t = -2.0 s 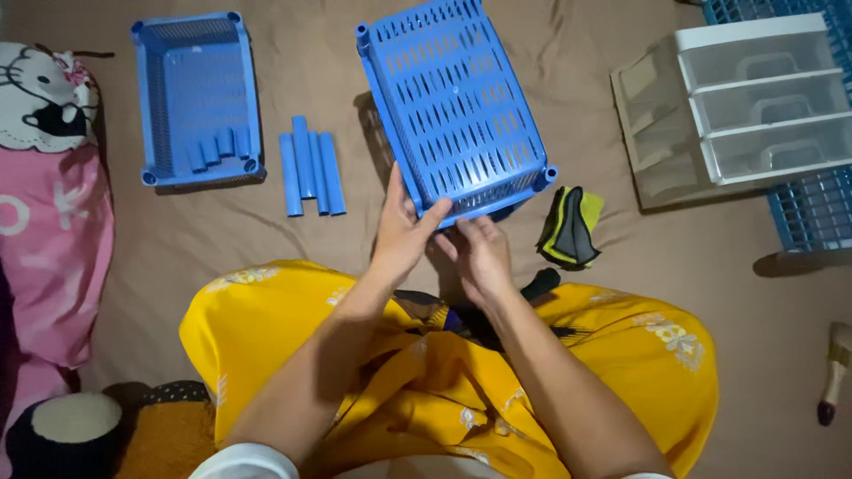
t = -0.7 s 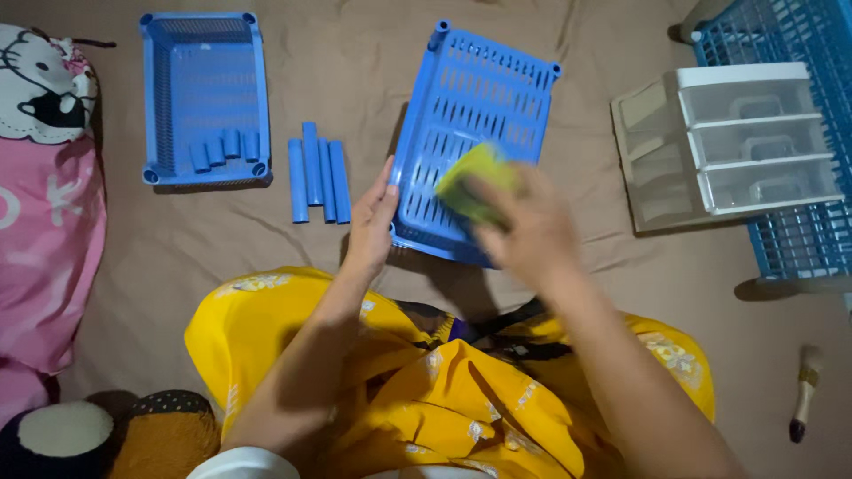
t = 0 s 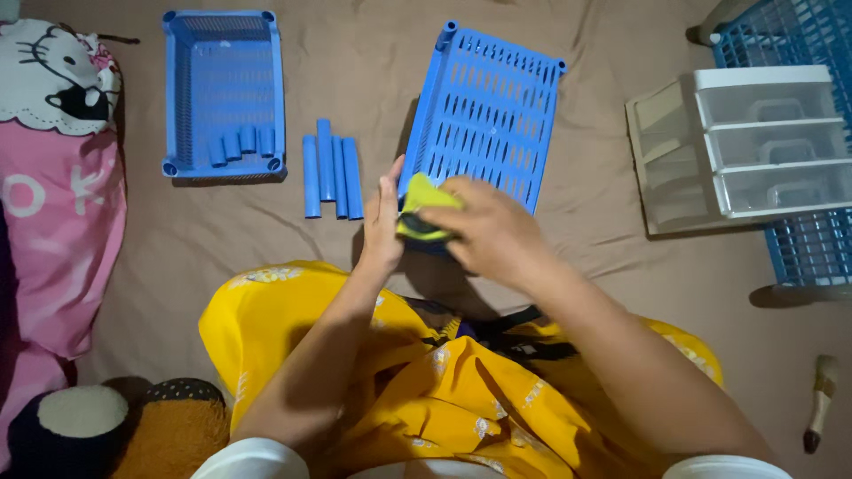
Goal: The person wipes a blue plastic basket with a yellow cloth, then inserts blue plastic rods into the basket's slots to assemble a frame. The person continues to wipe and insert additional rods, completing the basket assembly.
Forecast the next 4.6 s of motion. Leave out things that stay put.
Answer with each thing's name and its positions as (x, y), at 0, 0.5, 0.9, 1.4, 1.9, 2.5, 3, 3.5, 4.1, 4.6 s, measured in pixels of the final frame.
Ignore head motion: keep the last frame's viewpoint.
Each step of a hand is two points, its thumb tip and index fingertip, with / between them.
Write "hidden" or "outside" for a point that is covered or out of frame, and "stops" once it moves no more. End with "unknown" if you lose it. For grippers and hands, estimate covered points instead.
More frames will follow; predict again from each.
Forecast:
blue two-tier basket rack: (485, 133) (485, 117) (477, 121) (476, 129) (452, 115) (489, 111) (481, 100) (482, 95) (489, 88) (482, 94)
yellow and black cloth: (429, 210) (601, 227) stops
left hand: (387, 179)/(403, 157) (512, 211)/(480, 133) (501, 234)/(510, 174) (443, 237)/(421, 218) (411, 205)/(405, 203) (430, 216)/(418, 194) (431, 213)/(420, 183) (448, 240)/(454, 211) (417, 220)/(419, 203) (374, 198)/(366, 197)
right hand: (457, 239)/(429, 211) (600, 214)/(629, 200) (530, 165)/(541, 160) (513, 173)/(537, 169) (551, 170)/(535, 177) (559, 180)/(542, 179) (578, 172)/(565, 168) (456, 208)/(463, 201) (511, 182)/(521, 176) (535, 183)/(548, 173)

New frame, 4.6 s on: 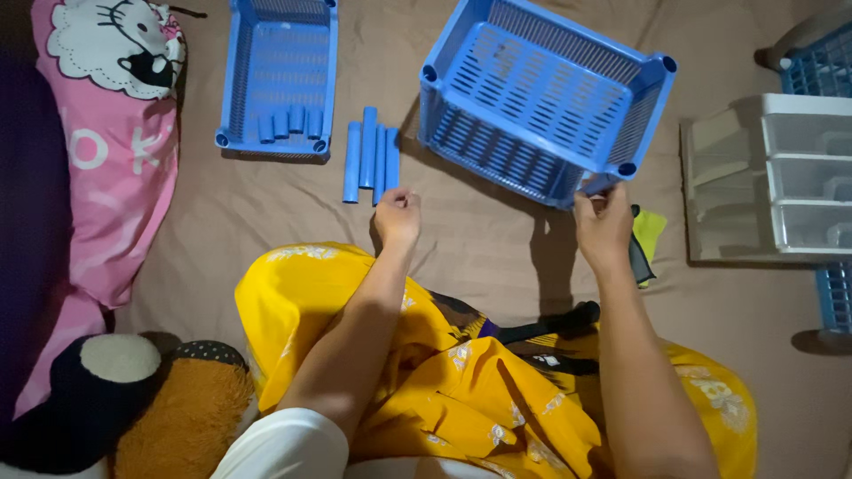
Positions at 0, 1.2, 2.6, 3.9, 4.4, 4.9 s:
blue two-tier basket rack: (539, 101) (537, 112) (554, 104) (561, 91) (552, 99) (564, 129)
yellow and black cloth: (644, 243) (644, 243) (644, 243) (644, 243) (644, 243) (628, 225)
blue plastic rod: (391, 160) (387, 171) (400, 176) (417, 160) (460, 178) (497, 208)
left hand: (414, 192)/(407, 190) (381, 198)/(390, 212) (414, 209)/(402, 213) (436, 203)/(427, 192) (466, 222)/(459, 202) (483, 259)/(481, 218)
right hand: (580, 195)/(595, 186) (489, 212)/(508, 183) (507, 231)/(513, 216) (562, 154)/(555, 144) (565, 135)/(562, 116) (597, 226)/(639, 199)

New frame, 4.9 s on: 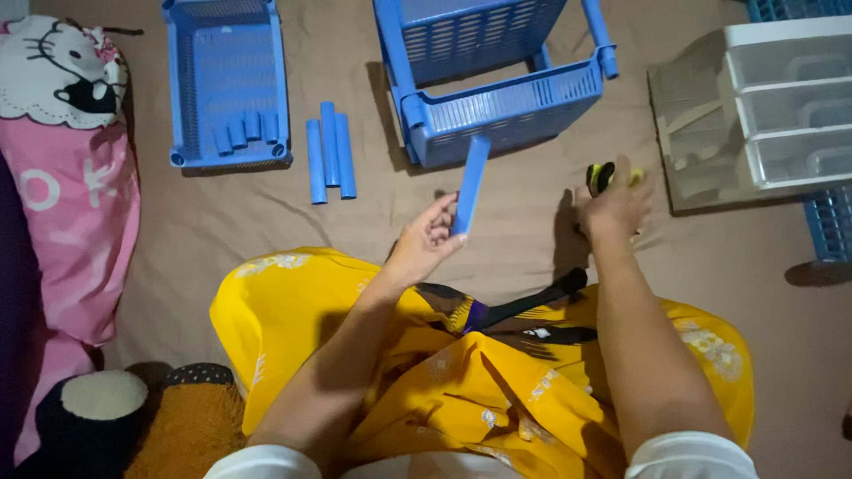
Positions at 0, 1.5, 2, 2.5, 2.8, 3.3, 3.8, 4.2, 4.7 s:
yellow and black cloth: (612, 184) (463, 230) (450, 245) (477, 208) (459, 238) (453, 240) (457, 239) (476, 216) (465, 224)
blue plastic rod: (470, 185) (447, 209) (441, 208) (456, 245) (452, 234) (446, 227) (447, 232) (454, 242) (449, 231)
left hand: (462, 241)/(455, 198) (442, 234)/(451, 223) (418, 221)/(434, 208) (441, 232)/(458, 223) (436, 228)/(453, 216) (429, 223)/(446, 215) (430, 221)/(448, 214) (441, 230)/(456, 236) (435, 221)/(452, 218)
right hand: (580, 189)/(621, 154) (477, 252)/(459, 219) (461, 266)/(440, 238) (470, 232)/(473, 204) (459, 262)/(451, 238) (458, 268)/(446, 242) (458, 263)/(449, 238) (475, 239)/(471, 214) (463, 246)/(458, 223)

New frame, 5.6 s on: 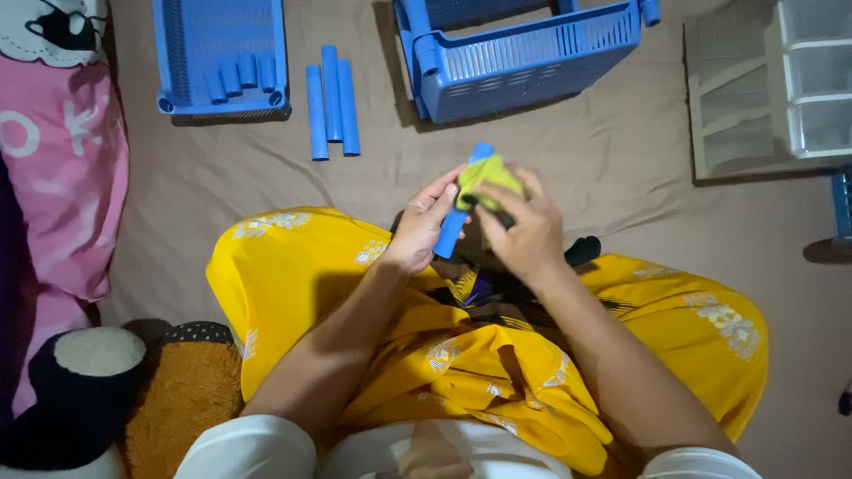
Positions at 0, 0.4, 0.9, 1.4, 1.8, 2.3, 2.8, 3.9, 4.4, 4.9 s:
yellow and black cloth: (487, 185) (494, 181) (459, 222) (462, 214) (501, 172) (470, 207) (459, 227) (592, 188) (609, 198) (609, 198)
blue plastic rod: (463, 201) (465, 210) (447, 184) (453, 186) (469, 205) (452, 186) (449, 185) (452, 191) (445, 186) (447, 184)
left hand: (452, 188)/(464, 170) (461, 199)/(465, 171) (437, 173)/(447, 163) (437, 177)/(453, 168) (462, 195)/(476, 183) (437, 178)/(454, 178) (434, 177)/(448, 167) (449, 177)/(462, 171) (440, 178)/(446, 165) (442, 181)/(449, 161)
right hand: (481, 211)/(481, 186) (485, 204)/(487, 176) (455, 247)/(446, 221) (461, 235)/(452, 210) (492, 193)/(497, 162) (477, 235)/(458, 206) (464, 251)/(445, 227) (579, 181)/(603, 162) (555, 310)/(541, 268) (531, 286)/(528, 247)

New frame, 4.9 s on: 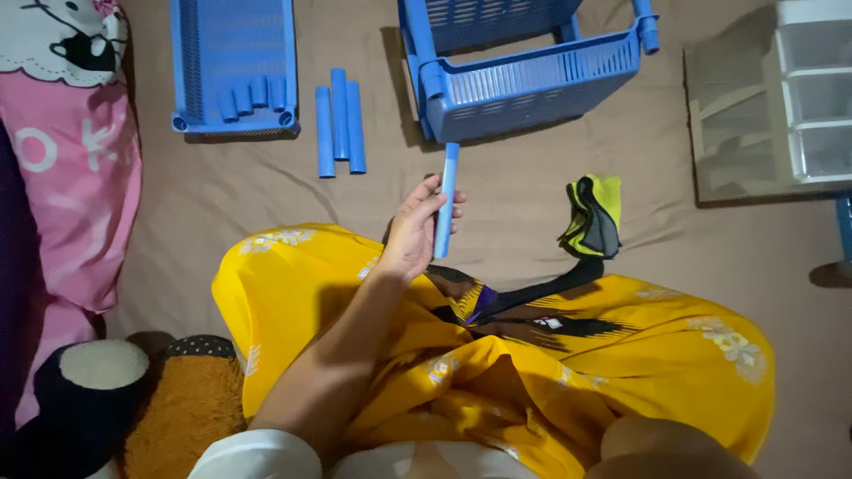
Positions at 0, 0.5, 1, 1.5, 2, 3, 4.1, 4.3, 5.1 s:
blue two-tier basket rack: (524, 56) (524, 56) (530, 38) (497, 35) (496, 53) (489, 60) (479, 78) (476, 82) (478, 86)
blue plastic rod: (446, 200) (477, 219) (546, 161) (565, 150) (581, 167) (555, 141) (595, 176) stops
left hand: (441, 196)/(448, 177) (468, 237)/(465, 207) (415, 61)/(414, 55) (466, 116)/(466, 114) (490, 145)/(496, 137) (368, 140)/(359, 132) (519, 183)/(513, 143) (518, 184)/(512, 144) (520, 190)/(509, 150)
right hand: (528, 303)/(525, 264) (503, 247)/(498, 204) (586, 189)/(576, 179) (596, 187)/(589, 180) (628, 188)/(621, 176) (579, 166)/(573, 171) (635, 180)/(631, 173) (628, 181)/(625, 174) (628, 183)/(625, 172)

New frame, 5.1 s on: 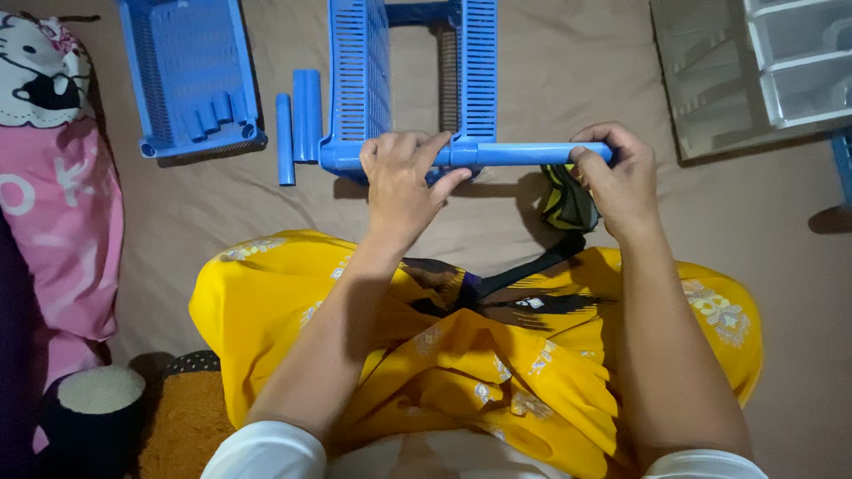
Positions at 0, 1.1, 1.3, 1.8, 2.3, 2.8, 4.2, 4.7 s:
blue two-tier basket rack: (413, 77) (411, 81) (412, 81) (412, 80) (412, 79) (411, 60) (405, 45) (416, 55)
blue plastic rod: (542, 153) (536, 156) (537, 157) (533, 155) (530, 155) (527, 159) (510, 165) (510, 195)
left hand: (467, 176)/(448, 137) (463, 175)/(448, 138) (465, 177)/(450, 139) (464, 175)/(449, 139) (463, 176)/(448, 141) (474, 177)/(441, 163) (457, 182)/(443, 151) (457, 206)/(451, 177)
right hand: (580, 154)/(576, 144) (561, 155)/(566, 147) (562, 159)/(566, 146) (559, 157)/(558, 146) (554, 159)/(557, 147) (569, 147)/(562, 132) (557, 120)/(562, 119) (460, 113)/(489, 80)

